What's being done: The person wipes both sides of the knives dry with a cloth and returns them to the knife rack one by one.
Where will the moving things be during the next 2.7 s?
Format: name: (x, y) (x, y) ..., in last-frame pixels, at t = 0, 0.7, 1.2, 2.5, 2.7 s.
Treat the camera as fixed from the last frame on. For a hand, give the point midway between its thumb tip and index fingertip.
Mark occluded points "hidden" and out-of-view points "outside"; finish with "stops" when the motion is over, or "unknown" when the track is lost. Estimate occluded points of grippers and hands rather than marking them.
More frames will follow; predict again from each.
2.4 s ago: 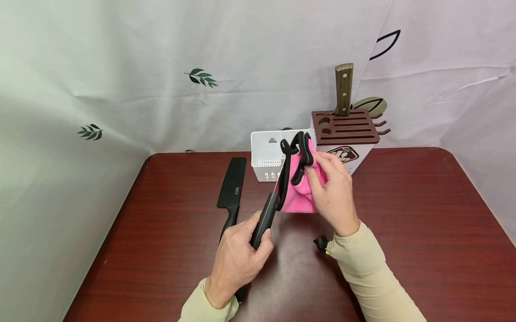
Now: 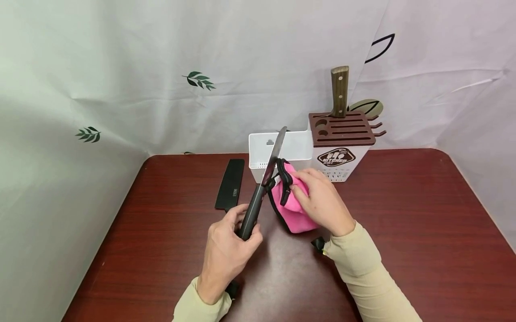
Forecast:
steel knife with black riveted handle: (260, 186) (264, 178) (269, 156) (304, 112) (310, 102)
left hand: (251, 219) (247, 208) (241, 181) (270, 109) (277, 89)

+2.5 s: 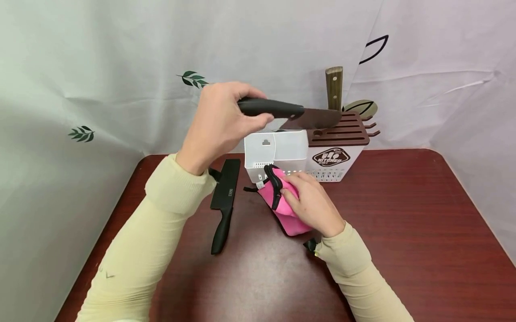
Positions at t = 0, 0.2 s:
steel knife with black riveted handle: (298, 112) (304, 102)
left hand: (265, 108) (271, 89)

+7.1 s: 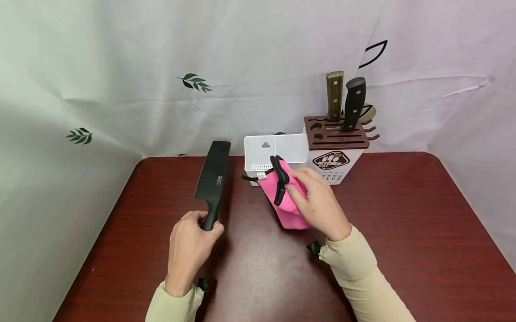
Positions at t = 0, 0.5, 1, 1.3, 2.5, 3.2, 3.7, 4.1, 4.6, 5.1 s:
all-black cleaver knife: (210, 187) (227, 184) (244, 188) (254, 189) (256, 190) (256, 191) (255, 191) (254, 190) (250, 189) (249, 188)
pink cloth with black trim: (285, 193) (285, 182) (283, 180) (271, 186) (257, 194) (265, 174) (269, 155) (275, 149) (270, 162) (265, 181)
left hand: (208, 223) (223, 224) (240, 231) (247, 234) (248, 238) (248, 238) (248, 237) (248, 237) (245, 235) (244, 233)
right hand: (284, 181) (287, 174) (286, 176) (271, 186) (253, 200) (258, 177) (263, 155) (271, 145) (269, 162) (260, 182)

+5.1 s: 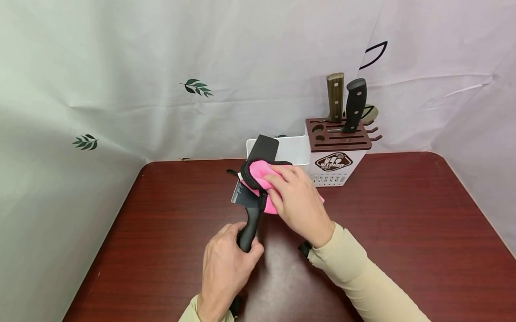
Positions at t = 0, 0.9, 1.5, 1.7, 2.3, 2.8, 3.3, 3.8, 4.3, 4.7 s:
all-black cleaver knife: (251, 191) (252, 191) (252, 191) (253, 191) (253, 191) (254, 192) (254, 191) (248, 191) (246, 190) (241, 185)
pink cloth with black trim: (267, 183) (256, 194) (253, 185) (253, 183) (256, 168) (263, 154) (273, 150) (267, 161) (271, 177) (280, 181)
left hand: (247, 236) (248, 237) (248, 237) (249, 237) (249, 237) (250, 237) (248, 238) (245, 235) (244, 233) (239, 228)
right hand: (262, 185) (249, 199) (243, 190) (243, 188) (249, 166) (259, 150) (269, 144) (267, 158) (270, 173) (283, 173)

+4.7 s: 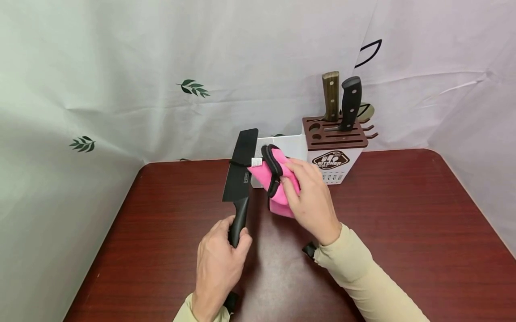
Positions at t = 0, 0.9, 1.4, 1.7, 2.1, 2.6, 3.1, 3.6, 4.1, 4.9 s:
all-black cleaver knife: (238, 184) (248, 180) (244, 177) (242, 177) (241, 179) (247, 182) (247, 181) (251, 184) (254, 187) (254, 187)
pink cloth with black trim: (277, 180) (292, 176) (272, 188) (265, 193) (259, 197) (256, 196) (256, 187) (259, 171) (265, 160) (270, 157)
left hand: (236, 227) (240, 222) (238, 221) (234, 222) (234, 225) (239, 226) (241, 227) (243, 229) stops
right hand: (280, 172) (295, 168) (275, 183) (267, 190) (259, 195) (251, 194) (252, 183) (256, 163) (263, 147) (269, 145)

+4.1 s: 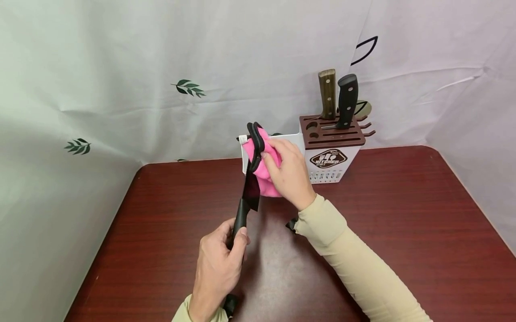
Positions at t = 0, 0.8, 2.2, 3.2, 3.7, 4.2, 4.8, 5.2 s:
all-black cleaver knife: (251, 187) (251, 187) (238, 183) (244, 185) (247, 188) (251, 188) (245, 187) (243, 186)
pink cloth with black trim: (262, 160) (267, 157) (244, 188) (249, 171) (257, 160) (266, 153) (262, 168) (260, 179)
left hand: (243, 233) (242, 231) (233, 228) (237, 230) (239, 232) (241, 234) (237, 232) (236, 232)
right hand: (260, 147) (266, 144) (242, 181) (247, 160) (253, 148) (265, 137) (260, 155) (257, 168)

